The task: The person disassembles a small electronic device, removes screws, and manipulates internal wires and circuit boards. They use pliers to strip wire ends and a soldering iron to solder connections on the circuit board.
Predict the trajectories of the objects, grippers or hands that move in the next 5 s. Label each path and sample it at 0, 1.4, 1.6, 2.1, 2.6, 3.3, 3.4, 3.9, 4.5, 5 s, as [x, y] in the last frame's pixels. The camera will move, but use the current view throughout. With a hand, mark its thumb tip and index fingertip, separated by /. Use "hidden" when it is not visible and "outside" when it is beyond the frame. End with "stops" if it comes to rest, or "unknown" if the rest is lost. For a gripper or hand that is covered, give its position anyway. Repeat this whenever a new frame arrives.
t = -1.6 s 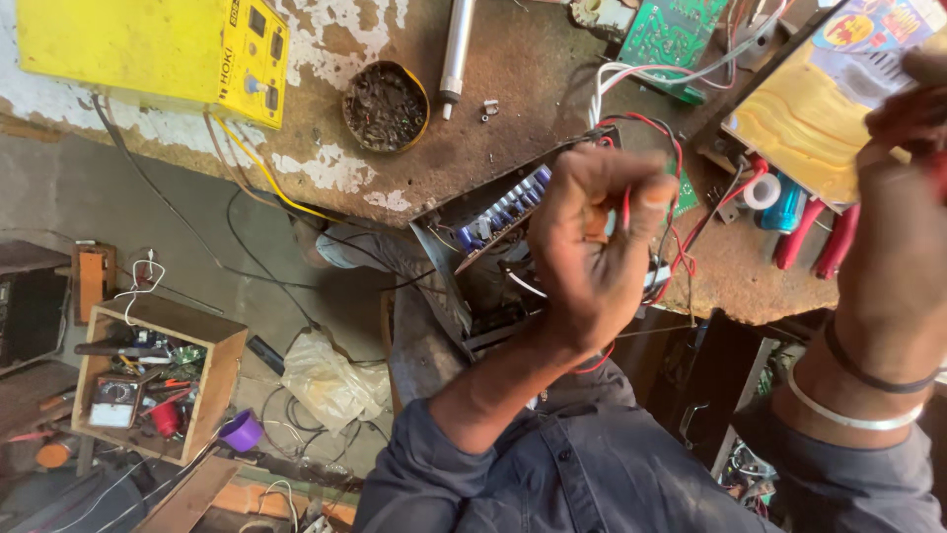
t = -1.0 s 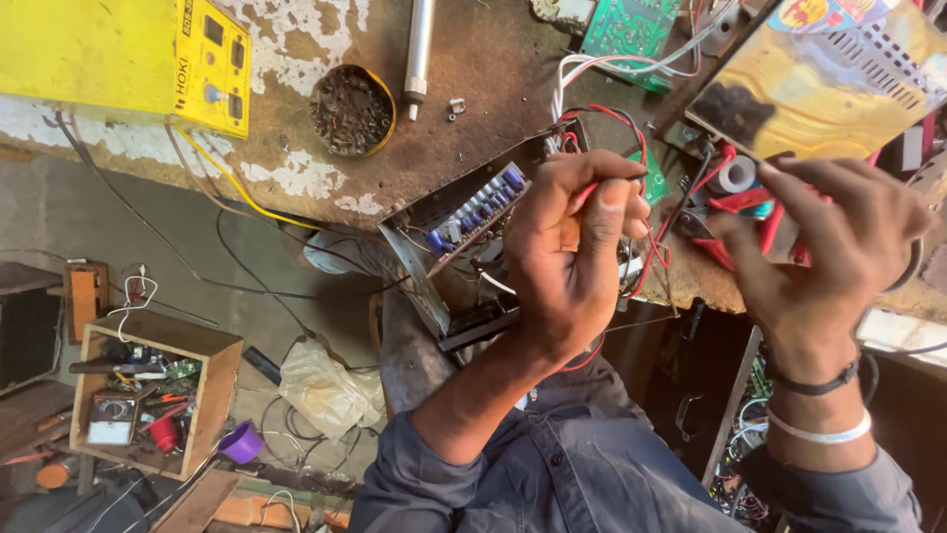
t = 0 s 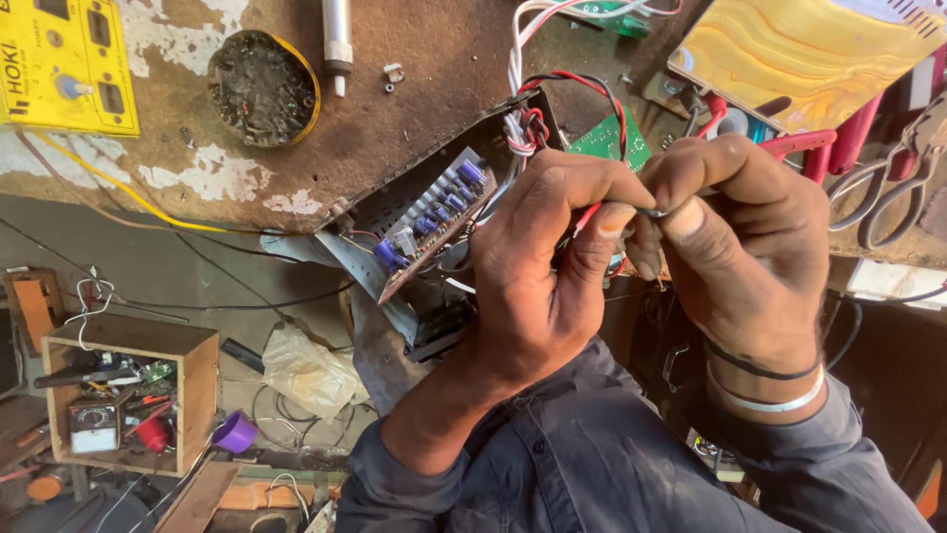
red and black twisted wire: [618, 118] [638, 118] [627, 122] [616, 117] [610, 112] [597, 91] [598, 90] [622, 113] [637, 117] [632, 123]
red-handled wire cutters: [784, 145] [739, 179] [823, 182] [665, 233] [639, 236] [630, 228] [630, 227] [869, 130] [772, 179] [803, 175]
left hand: [625, 197]/[623, 195] [591, 202]/[589, 181] [589, 198]/[583, 175] [577, 196]/[577, 186] [598, 198]/[590, 191] [606, 193]/[592, 188] [618, 198]/[593, 193] [632, 210]/[587, 207] [616, 196]/[621, 192] [664, 208]/[660, 200]
right hand: [684, 208]/[672, 203] [703, 205]/[800, 117] [735, 197]/[878, 133] [626, 212]/[681, 81] [599, 223]/[636, 94] [615, 212]/[608, 107] [615, 213]/[610, 112] [804, 140]/[859, 30] [743, 169]/[816, 90] [693, 188]/[710, 182]

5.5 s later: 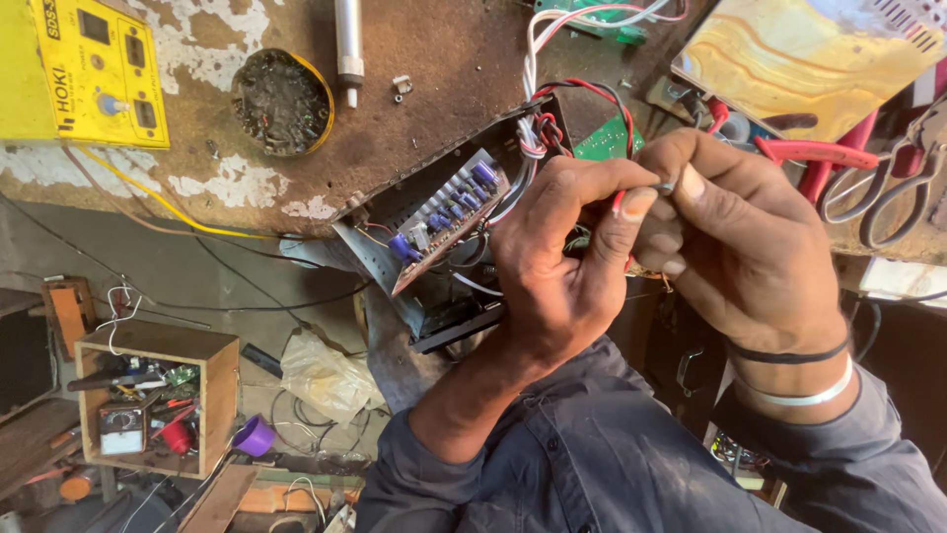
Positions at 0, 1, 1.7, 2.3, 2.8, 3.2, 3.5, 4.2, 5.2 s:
left hand: [641, 189]/[637, 186] [636, 194]/[637, 188] [643, 196]/[637, 182] [643, 197]/[644, 182] [658, 197]/[645, 166] [654, 186]/[627, 148] [659, 183]/[630, 147] [648, 184]/[626, 150] [642, 191]/[635, 172]
right hand: [700, 172]/[669, 188] [715, 170]/[692, 182] [679, 171]/[684, 178] [671, 208]/[691, 161] [691, 188]/[690, 184] [700, 172]/[688, 170] [708, 156]/[690, 161] [721, 179]/[690, 157] [677, 174]/[675, 192]

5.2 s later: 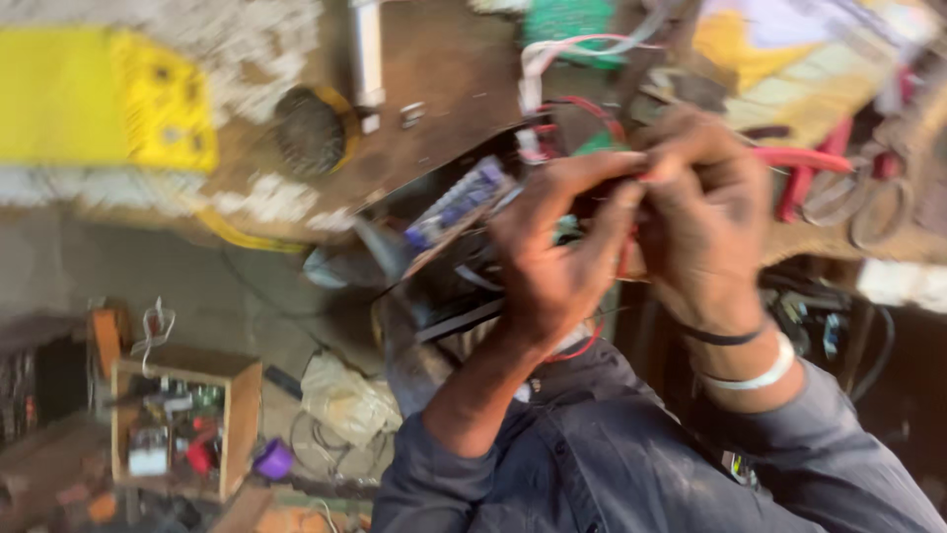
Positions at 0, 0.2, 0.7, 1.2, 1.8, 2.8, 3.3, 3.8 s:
red and black twisted wire: [610, 121] [609, 120] [623, 112] [619, 123] [626, 152] [597, 150] [607, 148] [610, 145]
round yellow flux tin: [314, 130] [314, 130] [314, 130] [308, 136] [745, 147] [711, 209] [708, 206] [698, 207]
left hand: [628, 189]/[621, 172] [618, 192]/[608, 171] [619, 197]/[594, 175] [620, 221]/[604, 206] [622, 220]/[619, 205] [650, 203]/[655, 183] [653, 193]/[656, 184] [648, 189]/[648, 180]
right hand: [657, 173]/[658, 191] [639, 175]/[647, 183] [616, 174]/[635, 159] [350, 192]/[232, 89] [696, 214]/[792, 66] [670, 260]/[857, 130] [661, 258]/[865, 128] [651, 257]/[862, 133]

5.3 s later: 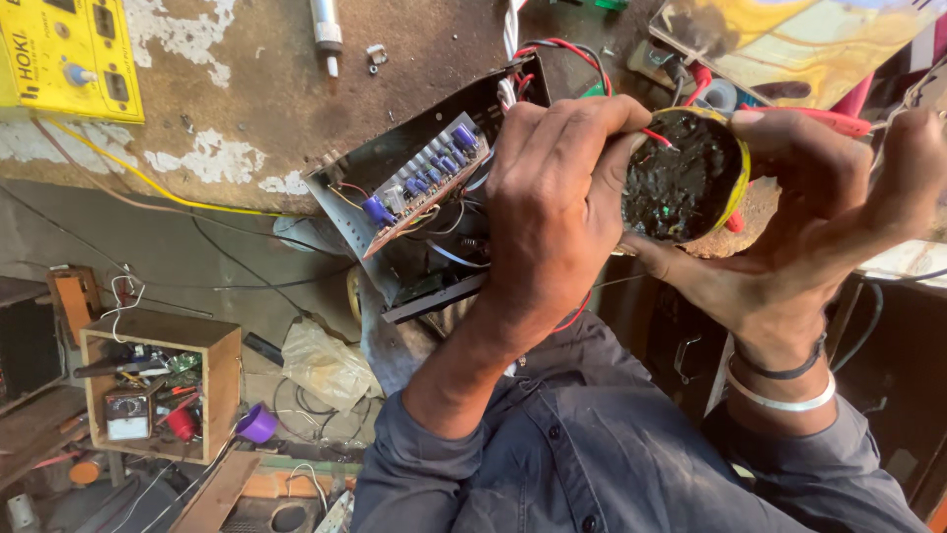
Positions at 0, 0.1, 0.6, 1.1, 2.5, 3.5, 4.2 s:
red and black twisted wire: [602, 74] [604, 76] [622, 87] [770, 90] [686, 101] stops
round yellow flux tin: [684, 175] [686, 176] outside hidden outside stops
small white solder spool: [718, 96] [718, 96] [718, 96] hidden [756, 104] [670, 279] [417, 347]
open metal device chassis with circuit boards: [429, 200] [429, 200] [429, 200] [458, 150] [439, 164] stops
left hand: [641, 132]/[633, 120] [641, 134]/[632, 122] [646, 136]/[636, 119] [720, 33]/[696, 30] [718, 262]/[729, 224] [678, 287]/[684, 244] [400, 288]/[400, 257]
right hand: [636, 236]/[828, 132] [640, 236]/[809, 129] [901, 190]/[930, 162] outside [719, 146]/[754, 110] [667, 276]/[684, 266] outside

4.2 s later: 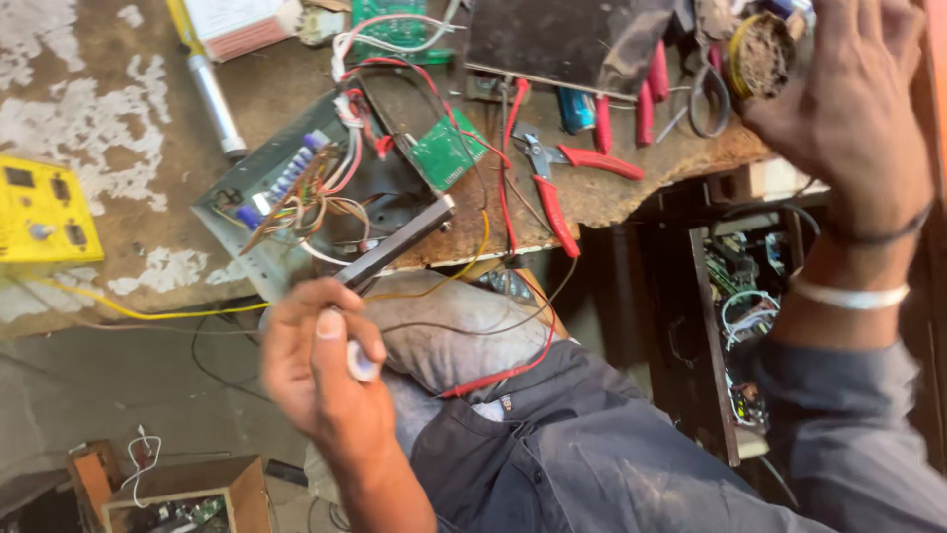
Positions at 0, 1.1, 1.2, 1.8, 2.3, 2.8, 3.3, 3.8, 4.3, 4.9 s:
red and black twisted wire: [441, 101] hidden hidden [438, 107] [435, 105] [436, 106] [442, 111] [452, 123] [449, 129] [435, 133]
round yellow flux tin: [762, 56] [635, 175] [574, 200] [512, 190] [511, 173] [515, 166] [513, 159] [516, 149] [512, 148] [522, 142]
left hand: [329, 309]/[328, 286] [382, 160]/[372, 144] [395, 138]/[389, 136] [450, 163]/[430, 155] [455, 161]/[442, 158] [449, 160]/[421, 153] [453, 177]/[461, 165] [447, 195]/[465, 150] [457, 180]/[462, 159] [457, 167]/[440, 172]
right hand: [760, 81]/outside [598, 270]/[612, 112] [558, 286]/[562, 127] [514, 240]/[528, 118] [504, 236]/[536, 115] [507, 229]/[544, 110] [507, 213]/[543, 106] [526, 207]/[550, 111] [532, 201]/[552, 116] [533, 203]/[574, 115]

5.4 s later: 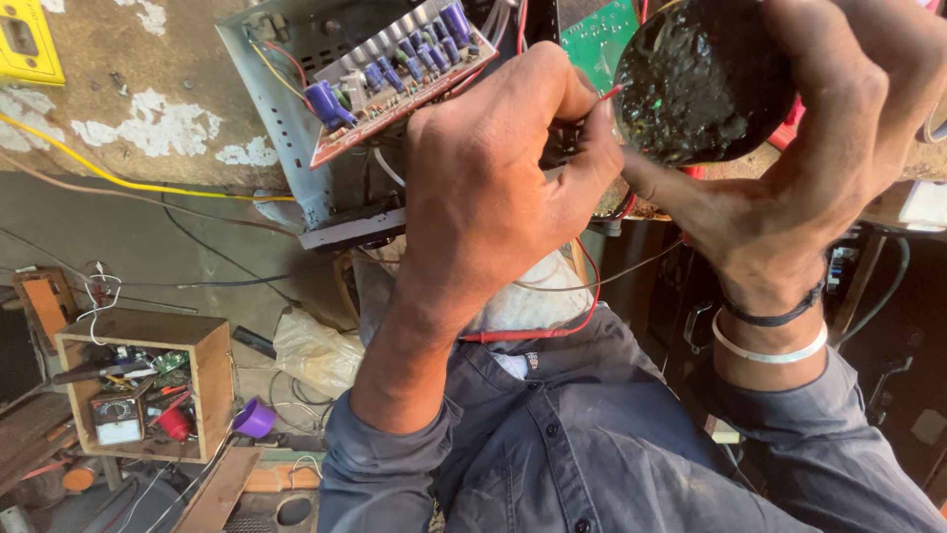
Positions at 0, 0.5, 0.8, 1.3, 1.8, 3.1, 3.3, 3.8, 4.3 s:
red and black twisted wire: [610, 93] [636, 23] [634, 30] [638, 31] [647, 26] [641, 15] [641, 15] [641, 15] hidden
round yellow flux tin: [701, 80] [675, 111] [653, 130] [646, 136] [649, 136] [729, 120] stops
small white solder spool: hidden hidden hidden hidden hidden hidden hidden [489, 355] [450, 381]
red-handled soldering iron: hidden hidden hidden hidden hidden hidden hidden [912, 204] outside
left hand: [616, 100]/[578, 107] [598, 73]/[582, 78] [598, 76]/[583, 76] [595, 76]/[590, 70] [616, 76]/[606, 69] [543, 71]/outside [490, 120]/[467, 46] [482, 350]/[509, 320] [444, 393]/[454, 335]
right hand: [661, 146]/[780, 45] [619, 209]/[770, 72] [606, 229]/[744, 71] [594, 229]/[746, 67] [596, 222]/[750, 70] [828, 213]/[913, 155] [847, 205]/[906, 153] [931, 242]/[905, 214] [752, 176]/[761, 148]

